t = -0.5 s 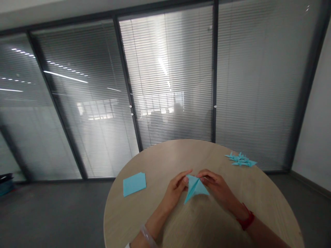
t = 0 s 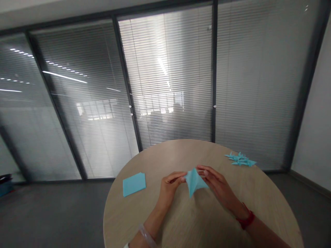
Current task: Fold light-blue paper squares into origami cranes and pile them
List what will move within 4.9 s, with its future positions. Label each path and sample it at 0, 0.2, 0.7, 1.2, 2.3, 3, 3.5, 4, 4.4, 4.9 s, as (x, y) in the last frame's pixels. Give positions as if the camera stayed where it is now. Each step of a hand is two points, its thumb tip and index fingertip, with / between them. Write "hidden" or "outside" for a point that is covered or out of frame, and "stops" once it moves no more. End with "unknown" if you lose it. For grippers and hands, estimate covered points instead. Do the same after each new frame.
light-blue folded origami paper: (194, 181) (187, 173) (190, 177) (190, 176) (194, 175) (192, 174) (193, 177) (193, 178) (193, 176) (193, 170)
left hand: (185, 179)/(187, 175) (179, 173)/(180, 169) (181, 175)/(182, 173) (182, 175)/(182, 173) (183, 175)/(185, 173) (184, 176)/(183, 172) (184, 176)/(184, 176) (186, 178)/(184, 176) (184, 175)/(184, 175) (176, 170)/(178, 169)
right hand: (205, 172)/(198, 169) (201, 178)/(196, 170) (201, 177)/(198, 176) (200, 178)/(198, 174) (205, 171)/(202, 172) (204, 172)/(202, 171) (203, 176)/(201, 175) (200, 177)/(200, 177) (202, 176)/(200, 177) (205, 173)/(202, 171)

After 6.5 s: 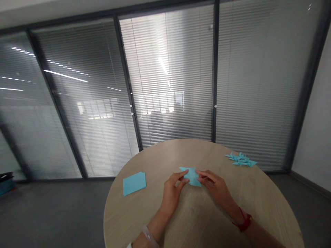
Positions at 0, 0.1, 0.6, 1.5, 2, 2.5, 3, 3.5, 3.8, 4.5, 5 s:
left hand: (188, 180)/(188, 171) (188, 180)/(189, 172) (189, 181)/(191, 177) stops
right hand: (199, 178)/(195, 173) (199, 179)/(195, 174) (197, 181)/(195, 180) (199, 180)/(194, 177) (198, 181)/(195, 181) (198, 181)/(195, 183) (199, 181)/(197, 184) (200, 179)/(197, 182) (199, 178)/(195, 174) (199, 178)/(196, 178) (197, 181)/(195, 181)

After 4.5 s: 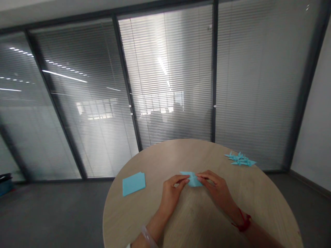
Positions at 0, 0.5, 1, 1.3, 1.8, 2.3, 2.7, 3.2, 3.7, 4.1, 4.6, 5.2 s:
light-blue folded origami paper: (192, 179) (192, 181) (192, 181) (192, 183) (194, 191) (196, 186) (196, 187) (196, 187) (195, 185) (196, 182) (192, 183) (193, 184)
left hand: (189, 180)/(191, 177) (189, 181)/(191, 179) (190, 181)/(192, 179) (188, 180)/(190, 179) (191, 182)/(193, 179) (191, 181)/(192, 175) (195, 186)/(195, 180) (194, 184)/(196, 180) (190, 188)/(193, 179) (192, 183)/(193, 180) stops
right hand: (199, 178)/(196, 178) (197, 181)/(195, 182) (196, 182)/(194, 184) (196, 182)/(195, 185) (194, 181)/(197, 187) (196, 178)/(200, 185) (196, 179)/(199, 185) (196, 178)/(199, 185) (195, 183)/(192, 178) (198, 178)/(196, 174) (194, 183)/(192, 178) (195, 183)/(192, 181)

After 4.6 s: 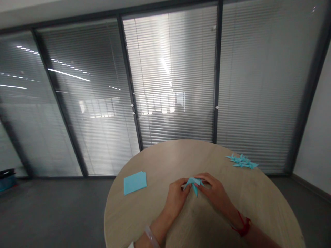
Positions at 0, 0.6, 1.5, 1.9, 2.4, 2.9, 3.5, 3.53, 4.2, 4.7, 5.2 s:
left hand: (190, 184)/(194, 180) (193, 184)/(196, 181) (188, 176)/(192, 185) (192, 180)/(194, 177) (188, 177)/(190, 176) (184, 176)/(187, 181) (184, 175)/(184, 183) (184, 174)/(184, 182) (182, 174)/(183, 169) (191, 182)/(191, 175) (188, 179)/(191, 179)
right hand: (196, 183)/(194, 178) (197, 183)/(194, 181) (193, 190)/(188, 178) (202, 179)/(197, 170) (198, 180)/(196, 182) (198, 180)/(198, 185) (200, 177)/(198, 185) (201, 176)/(197, 184) (199, 180)/(197, 176) stops

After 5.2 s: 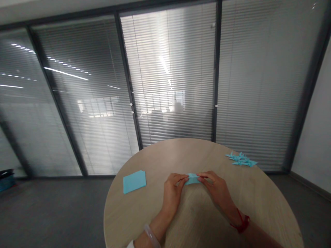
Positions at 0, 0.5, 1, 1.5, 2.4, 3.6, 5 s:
left hand: (187, 178)/(190, 177) (190, 180)/(190, 175) (189, 179)/(191, 178) (190, 179)/(192, 179) (191, 179)/(192, 176) (192, 181)/(192, 184) (192, 181)/(189, 176)

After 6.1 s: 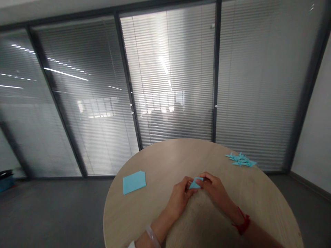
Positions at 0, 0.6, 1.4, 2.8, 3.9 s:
light-blue folded origami paper: (195, 183) (198, 183) (197, 184) (190, 192) (192, 189)
left hand: (196, 189)/(196, 185) (191, 182)/(194, 181) (192, 182)/(193, 185) (191, 184)/(191, 191) (196, 188)/(192, 182)
right hand: (196, 180)/(198, 182) (196, 179)/(197, 185) (197, 179)/(197, 186) (192, 187)/(195, 193) (194, 183)/(198, 191)

